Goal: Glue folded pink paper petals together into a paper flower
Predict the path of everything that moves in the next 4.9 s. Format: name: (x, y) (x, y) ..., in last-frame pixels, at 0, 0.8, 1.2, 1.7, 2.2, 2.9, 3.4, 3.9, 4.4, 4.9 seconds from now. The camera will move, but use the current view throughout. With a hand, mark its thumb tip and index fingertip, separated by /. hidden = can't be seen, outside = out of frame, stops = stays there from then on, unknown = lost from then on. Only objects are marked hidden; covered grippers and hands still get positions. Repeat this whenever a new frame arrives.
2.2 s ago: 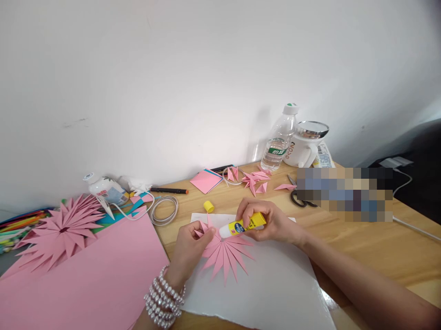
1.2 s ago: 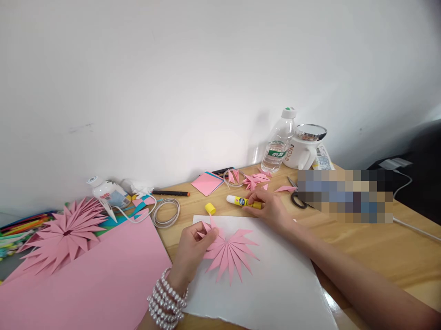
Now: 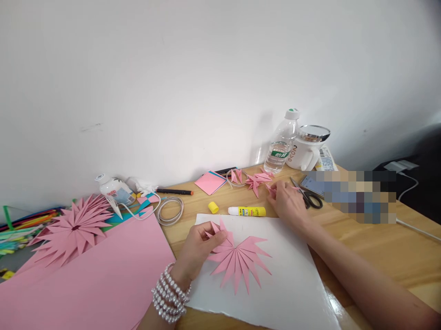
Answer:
folded pink paper petal: (271, 191) (236, 221) (238, 220) (238, 225) (236, 228) stops
right hand: (285, 191)/(287, 191) (256, 221)/(247, 214) (253, 222)/(244, 224) (251, 227)/(249, 231) (248, 236)/(251, 235) (251, 250)/(252, 235) (251, 247)/(251, 235) (250, 246)/(252, 235) (248, 248)/(254, 235) (247, 250)/(249, 237)

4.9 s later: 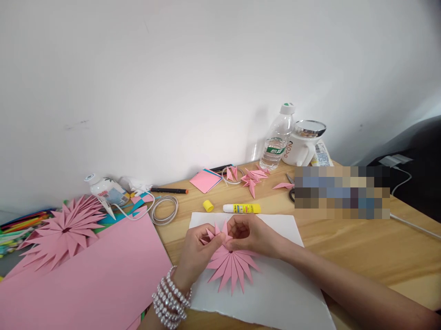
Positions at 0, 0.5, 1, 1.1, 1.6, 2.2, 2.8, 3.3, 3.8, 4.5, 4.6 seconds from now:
partly assembled pink paper flower: (230, 253) (231, 254) (222, 249) (222, 248) (220, 248) (221, 247) (220, 247) (220, 246) (224, 248) (221, 244) (220, 243)
yellow glue stick: (242, 208) (242, 208) (242, 208) (241, 207) (234, 224) (241, 217) (241, 223) (241, 225) (242, 218) (240, 223) (239, 222)
left hand: (242, 233)/(227, 246) (246, 238)/(232, 247) (232, 228)/(220, 240) (232, 228)/(219, 240) (230, 227)/(218, 238) (231, 227)/(219, 239) (230, 226)/(220, 239) (230, 227)/(221, 238) (233, 228)/(223, 240) (231, 225)/(222, 237) (230, 224)/(221, 237)
right hand: (240, 251)/(243, 237) (243, 249)/(246, 231) (256, 205)/(254, 200) (257, 207)/(253, 199) (253, 226)/(245, 218) (256, 221)/(249, 213) (256, 226)/(249, 217) (257, 228)/(249, 221) (255, 221)/(250, 215) (251, 215)/(250, 220) (252, 215)/(250, 219)

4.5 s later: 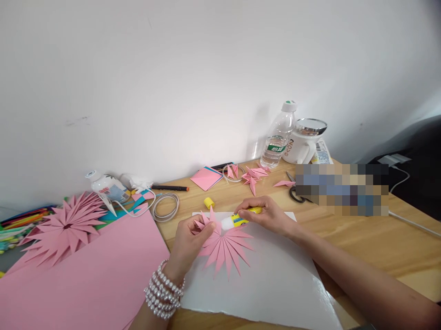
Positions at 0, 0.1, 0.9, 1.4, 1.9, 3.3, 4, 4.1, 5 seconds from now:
partly assembled pink paper flower: (223, 239) (221, 238) (216, 223) (225, 231) (225, 231) (219, 218) (218, 228) (220, 230) (226, 243)
yellow glue stick: (241, 218) (240, 218) (248, 196) (251, 207) (250, 213) (256, 180) (231, 202) stops
folded pink paper petal: (252, 185) (252, 185) (252, 185) hidden hidden hidden (250, 179) (250, 180) (247, 195)
left hand: (232, 221)/(223, 233) (231, 220)/(222, 233) (225, 235)/(233, 228) (240, 253)/(247, 242) (239, 252)/(248, 243) (228, 234)/(235, 227) (226, 216)/(219, 223) (228, 217)/(221, 225) (237, 226)/(227, 234)
right hand: (252, 212)/(251, 217) (253, 212)/(251, 216) (265, 198)/(261, 190) (264, 200)/(266, 195) (259, 215)/(267, 202) (268, 188)/(278, 188) (270, 191)/(255, 188) (273, 192)/(257, 185) (264, 191)/(261, 192)

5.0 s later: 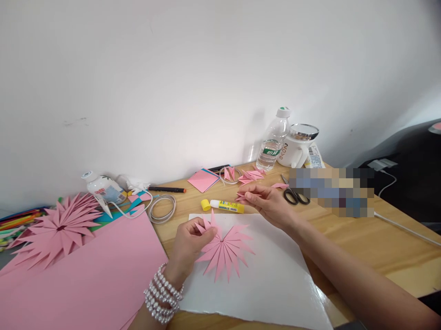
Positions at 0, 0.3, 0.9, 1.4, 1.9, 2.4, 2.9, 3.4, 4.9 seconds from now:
partly assembled pink paper flower: (223, 244) (226, 245) (228, 247) (228, 247) (228, 246) (230, 248) (230, 249) (221, 236) (216, 236)
folded pink paper petal: (243, 197) (241, 204) (233, 223) (229, 228) (229, 226) (231, 228) (228, 228) (214, 216) hidden
left hand: (233, 227)/(223, 235) (236, 228)/(223, 238) (239, 233)/(226, 241) (241, 231)/(227, 241) (240, 230)/(228, 240) (243, 233)/(229, 243) (246, 233)/(229, 243) (233, 223)/(227, 227) (229, 225)/(223, 233)
right hand: (260, 193)/(257, 194) (255, 206)/(254, 200) (248, 228)/(244, 214) (243, 230)/(241, 223) (241, 237)/(241, 223) (243, 238)/(245, 217) (241, 240)/(237, 215) (242, 233)/(239, 208) (248, 212)/(243, 209)

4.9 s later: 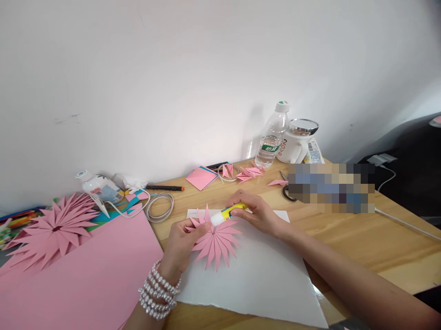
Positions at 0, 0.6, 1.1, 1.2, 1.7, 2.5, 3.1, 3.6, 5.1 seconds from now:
yellow glue stick: (228, 213) (230, 211) (228, 222) (227, 216) (228, 219) (234, 212) (233, 216) (233, 217) (247, 184)
right hand: (246, 211)/(241, 207) (248, 213)/(242, 208) (247, 222)/(240, 219) (248, 218)/(240, 215) (248, 219)/(241, 218) (249, 211)/(247, 211) (248, 216)/(246, 217) (245, 215)/(243, 214) (266, 176)/(257, 182)

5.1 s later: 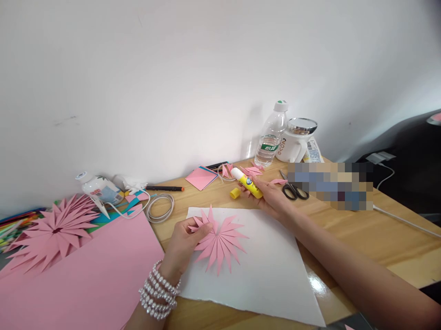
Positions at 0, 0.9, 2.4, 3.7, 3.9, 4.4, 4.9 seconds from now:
yellow glue stick: (247, 183) (266, 177) (246, 203) (232, 225) (232, 223) (232, 215) (230, 224)
folded pink paper petal: (278, 182) hidden (224, 228) (203, 214) stops
left hand: (229, 223)/(222, 234) (226, 222)/(222, 219) (240, 233)/(237, 229) (218, 219)/(221, 221) (217, 217)/(219, 220) (223, 222)/(224, 228) (222, 221)/(223, 225)
right hand: (266, 175)/(257, 182) (292, 181)/(289, 180) (240, 220)/(250, 214) (244, 225)/(247, 219) (244, 224)/(246, 217) (245, 215)/(247, 210) (242, 223)/(245, 218)

